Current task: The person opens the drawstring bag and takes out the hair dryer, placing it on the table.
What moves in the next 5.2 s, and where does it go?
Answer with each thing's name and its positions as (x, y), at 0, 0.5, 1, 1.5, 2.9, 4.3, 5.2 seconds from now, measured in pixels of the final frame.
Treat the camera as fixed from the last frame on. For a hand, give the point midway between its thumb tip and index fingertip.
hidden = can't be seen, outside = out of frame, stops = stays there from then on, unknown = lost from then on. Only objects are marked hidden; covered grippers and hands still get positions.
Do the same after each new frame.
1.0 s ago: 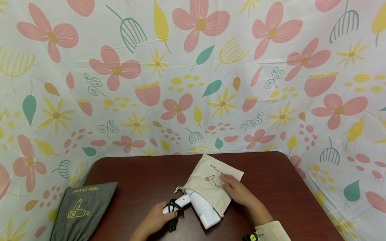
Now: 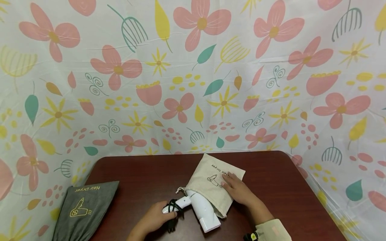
white hair dryer with black cord: (198, 204) (198, 204) (199, 205) (200, 205) (196, 203) (192, 201) (188, 196)
beige drawstring bag: (215, 182) (216, 182) (217, 182) (217, 182) (219, 182) (222, 182) (225, 183)
left hand: (180, 214) (181, 214) (180, 216) (181, 217) (178, 216) (173, 215) (170, 210)

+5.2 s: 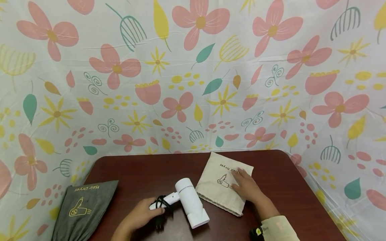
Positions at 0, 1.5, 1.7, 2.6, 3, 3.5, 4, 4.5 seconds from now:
white hair dryer with black cord: (187, 195) (171, 172) (168, 171) (161, 170) (157, 167) (156, 166) stops
beige drawstring bag: (224, 182) (225, 181) (225, 180) (228, 181) (231, 180) (234, 180) (238, 179) (242, 179)
left hand: (169, 209) (164, 194) (162, 194) (157, 192) (154, 188) (152, 188) stops
right hand: (238, 178) (223, 183) (223, 185) (229, 189) (232, 189) (235, 189) (241, 189) (247, 190)

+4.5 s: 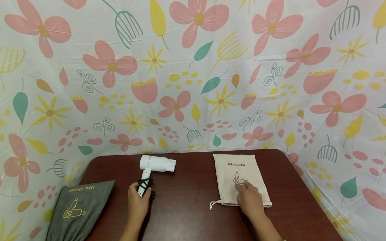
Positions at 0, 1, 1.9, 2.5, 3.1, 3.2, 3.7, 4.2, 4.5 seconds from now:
white hair dryer with black cord: (151, 164) (149, 161) (148, 158) (147, 157) stops
beige drawstring bag: (240, 179) (250, 177) (255, 175) (256, 174) stops
left hand: (149, 186) (149, 182) (148, 179) (147, 178) (147, 176) (147, 176) (147, 176) (147, 176) (143, 177)
right hand: (245, 189) (253, 187) (257, 184) (258, 182) stops

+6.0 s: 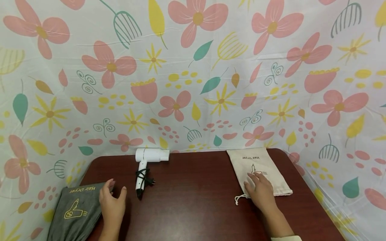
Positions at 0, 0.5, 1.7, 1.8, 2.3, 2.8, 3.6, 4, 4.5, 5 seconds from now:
left hand: (124, 183) (117, 187) (99, 198) (98, 199) (91, 205) (86, 211) (85, 214) (84, 214) stops
right hand: (253, 178) (251, 180) (247, 183) (246, 184) (245, 184) (243, 185) (238, 187) (236, 188) stops

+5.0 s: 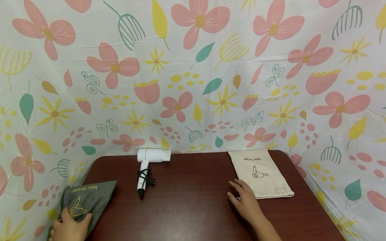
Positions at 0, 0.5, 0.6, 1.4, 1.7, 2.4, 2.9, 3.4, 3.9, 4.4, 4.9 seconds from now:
dark gray drawstring bag: (83, 207) (83, 206) (83, 206) (84, 205) (85, 204) (88, 203) (93, 199) (106, 193) (119, 188) (133, 185) (147, 187)
left hand: (84, 212) (83, 213) (83, 212) (85, 211) (85, 211) (89, 208) (95, 201) (107, 194) (120, 189) (134, 185) (150, 185)
right hand: (235, 188) (234, 188) (233, 188) (232, 188) (232, 188) (231, 188) (229, 187) (226, 187) (224, 186) (220, 186) (217, 186)

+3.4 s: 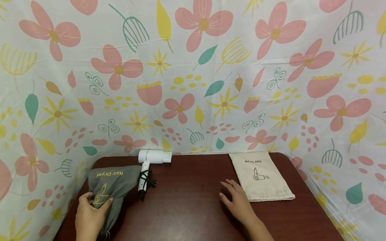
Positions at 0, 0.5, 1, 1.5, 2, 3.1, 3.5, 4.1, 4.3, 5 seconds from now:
dark gray drawstring bag: (107, 193) (120, 188) (135, 186) (149, 187) (162, 193) (176, 196) (178, 197) (180, 198) stops
left hand: (109, 195) (121, 189) (135, 185) (151, 186) (162, 192) (177, 198) (180, 199) (180, 200) (179, 201) (177, 202)
right hand: (227, 188) (225, 188) (221, 188) (218, 188) (214, 190) (209, 194) (211, 193) (213, 192) (211, 192) (201, 197)

